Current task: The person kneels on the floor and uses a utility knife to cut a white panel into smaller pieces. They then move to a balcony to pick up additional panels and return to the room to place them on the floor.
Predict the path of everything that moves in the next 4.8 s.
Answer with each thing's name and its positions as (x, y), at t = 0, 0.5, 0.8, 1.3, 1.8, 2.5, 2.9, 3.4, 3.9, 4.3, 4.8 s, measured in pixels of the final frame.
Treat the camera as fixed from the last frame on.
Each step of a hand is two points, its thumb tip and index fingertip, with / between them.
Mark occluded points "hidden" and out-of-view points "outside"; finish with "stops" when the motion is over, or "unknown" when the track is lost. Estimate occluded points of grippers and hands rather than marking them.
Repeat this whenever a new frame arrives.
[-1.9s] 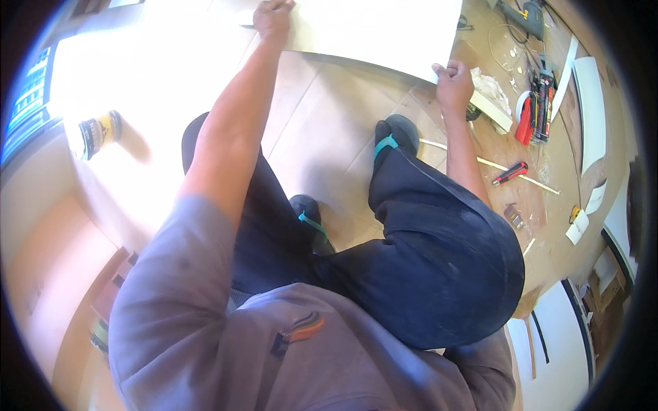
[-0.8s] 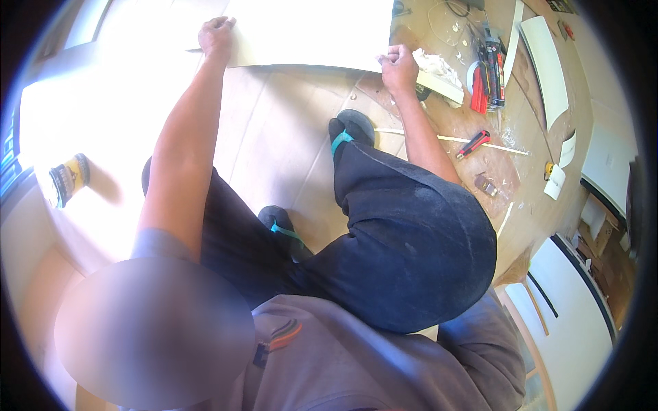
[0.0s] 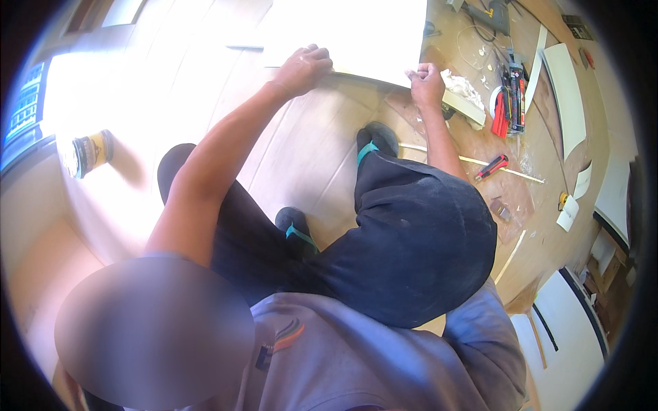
large glossy white panel: (352, 26) (347, 29) (346, 25) (348, 16) outside outside outside outside outside outside outside
left hand: (326, 71)/(328, 68) (355, 79)/(367, 70) (390, 87)/(396, 83) (320, 73)/(331, 69) (272, 68)/(266, 68) (305, 70)/(314, 47) (352, 83)/(344, 45) (344, 75)/(335, 46) (348, 78)/(337, 45) outside outside
right hand: (406, 71)/(417, 69) (405, 71)/(416, 69) (405, 71)/(416, 71) (405, 72)/(415, 72) (404, 76)/(415, 76) (400, 75)/(411, 76) (398, 80)/(409, 82) (397, 29)/(417, 24) outside outside outside

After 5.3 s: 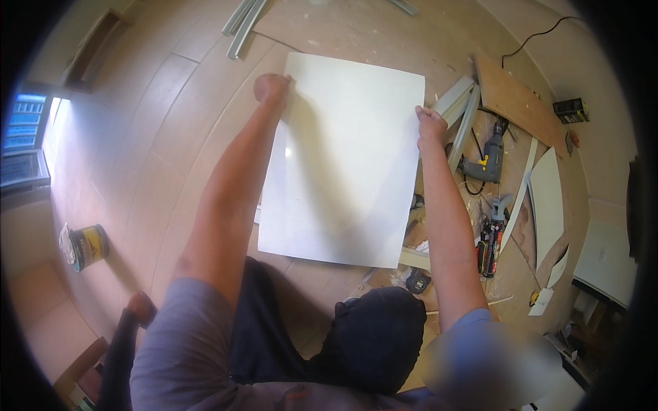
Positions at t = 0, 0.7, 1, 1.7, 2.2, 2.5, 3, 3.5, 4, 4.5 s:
left hand: (289, 78)/(281, 81) (282, 78)/(278, 83) (288, 77)/(282, 81) (288, 79)/(288, 84) (288, 80)/(287, 86) (289, 77)/(285, 84) (287, 132)/(268, 115) (287, 170)/(277, 150) (324, 207)/(316, 177) (320, 204)/(312, 173)
right hand: (416, 108)/(418, 110) (413, 104)/(415, 110) (415, 107)/(424, 107) (316, 62)/(327, 61) (301, 65)/(310, 53) (296, 210)/(291, 180) (291, 203)/(291, 172) (316, 207)/(326, 176) (325, 227)/(336, 196) (423, 243)/(428, 240)

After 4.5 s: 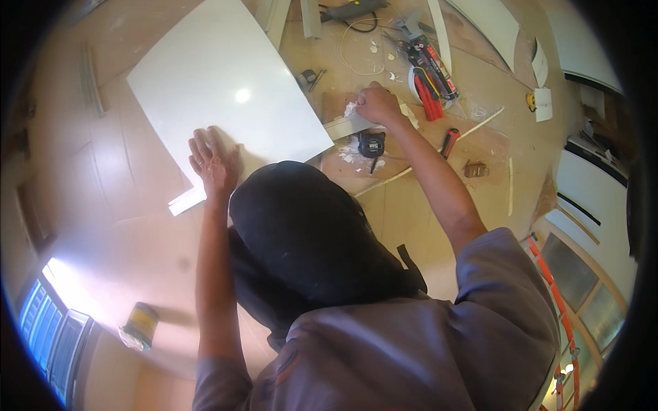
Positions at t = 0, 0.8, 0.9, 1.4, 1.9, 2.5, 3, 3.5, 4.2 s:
crumpled white rag: (378, 113) (410, 58) (287, 118) (252, 161) (234, 78) (273, 102) (242, 20) (281, 164) (204, 49)
left hand: (233, 146)/(207, 130) (245, 153)/(230, 133) (291, 149)/(261, 114) (265, 167)/(256, 160) (243, 79)/(240, 74) (285, 107)/(279, 101) (248, 13)/(240, 14) (295, 172)/(290, 165) (204, 40)/(202, 48)
right hand: (358, 107)/(363, 101) (431, 35)/(415, 34) (303, 73)/(292, 78) (284, 113)/(285, 87) (282, 118)/(283, 93) (295, 115)/(297, 88) (301, 107)/(299, 87) (285, 106)/(294, 86) (285, 107)/(294, 87)

